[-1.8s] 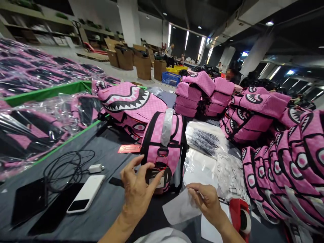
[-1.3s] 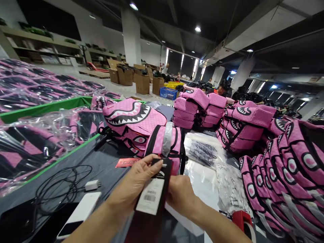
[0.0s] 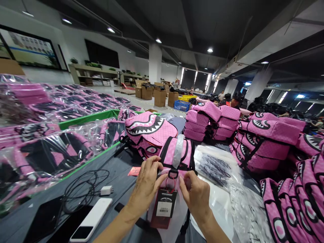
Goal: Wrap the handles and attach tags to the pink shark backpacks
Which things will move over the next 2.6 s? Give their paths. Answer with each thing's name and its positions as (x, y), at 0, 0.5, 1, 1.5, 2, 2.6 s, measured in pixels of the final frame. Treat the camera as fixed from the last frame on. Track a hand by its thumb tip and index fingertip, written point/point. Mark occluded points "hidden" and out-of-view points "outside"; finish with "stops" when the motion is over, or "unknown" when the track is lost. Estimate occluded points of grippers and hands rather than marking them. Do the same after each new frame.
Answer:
translucent white wrapping sheet: (175, 215) (177, 211) (176, 212) (177, 210) (169, 209) (173, 206)
left hand: (164, 171)/(162, 170) (167, 176)/(159, 177) (166, 170)/(166, 174) (166, 162)/(163, 173) (170, 169)/(166, 176) (165, 170)/(165, 175)
right hand: (183, 176)/(184, 182) (183, 175)/(184, 182) (184, 175)/(186, 180) (176, 165)/(186, 170) (171, 172)/(169, 178) (177, 172)/(171, 173)

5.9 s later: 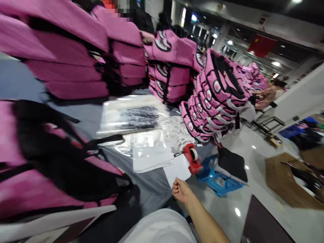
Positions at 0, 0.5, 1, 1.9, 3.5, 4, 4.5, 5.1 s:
pink shark backpack: (51, 162) (51, 162) (51, 162) (51, 162) (101, 192) (94, 189) (99, 181) (102, 181)
right hand: (175, 167)/(177, 175) outside outside outside (58, 205)/(69, 183) outside (39, 187)/(26, 187) (28, 196)/(42, 196)

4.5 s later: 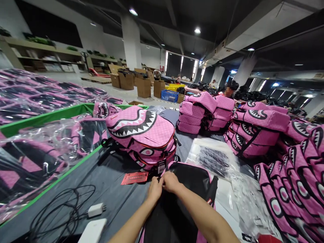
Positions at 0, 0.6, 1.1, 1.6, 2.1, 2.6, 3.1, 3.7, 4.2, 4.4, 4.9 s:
pink shark backpack: (182, 206) (180, 208) (180, 205) (184, 210) (182, 205) (179, 205) (185, 208) (180, 208) (182, 200) (181, 201) (177, 219)
left hand: (162, 176)/(160, 179) (155, 172)/(153, 175) (152, 168)/(151, 173) (183, 167)/(179, 171) (199, 187)/(203, 180) (206, 186)/(210, 182) (222, 190)/(225, 191) (184, 219)/(184, 210) unknown
right hand: (163, 183)/(161, 180) (157, 185)/(160, 190) (159, 175)/(157, 168) unknown

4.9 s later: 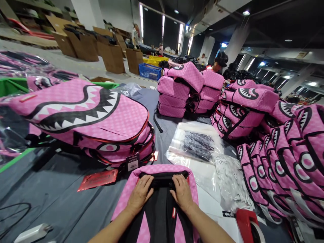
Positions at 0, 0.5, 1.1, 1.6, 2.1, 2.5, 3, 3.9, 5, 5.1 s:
pink shark backpack: (158, 213) (161, 203) (161, 204) (159, 201) (157, 202) (158, 209) (155, 220) (155, 216) (157, 218) (156, 219)
left hand: (150, 185)/(154, 178) (159, 177)/(158, 166) (159, 185)/(162, 173) (157, 184)/(160, 177) (155, 185)/(159, 177) (156, 182)/(159, 174) (158, 186)/(160, 179) (156, 235)/(160, 219) outside/(149, 225) (141, 239)/(133, 219)
right hand: (173, 190)/(171, 177) (167, 174)/(171, 166) (180, 163)/(179, 158) (159, 168)/(154, 166) (155, 172)/(155, 166) (155, 169)/(154, 163) (154, 228)/(152, 220) outside (173, 223)/(172, 216) (184, 222)/(183, 213)

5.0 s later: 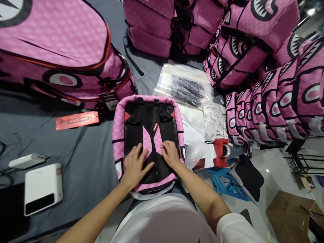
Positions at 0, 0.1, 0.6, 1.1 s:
pink shark backpack: (149, 145) (149, 145) (155, 130) outside
translucent white wrapping sheet: (196, 154) (196, 154) (204, 158) (319, 200)
black and red hang tag: (199, 163) (199, 163) (208, 165) outside
left hand: (149, 161)/(144, 149) (137, 156)/(127, 146) unknown
right hand: (164, 147)/(163, 144) (173, 146)/(172, 142) (189, 152)/(189, 155) outside

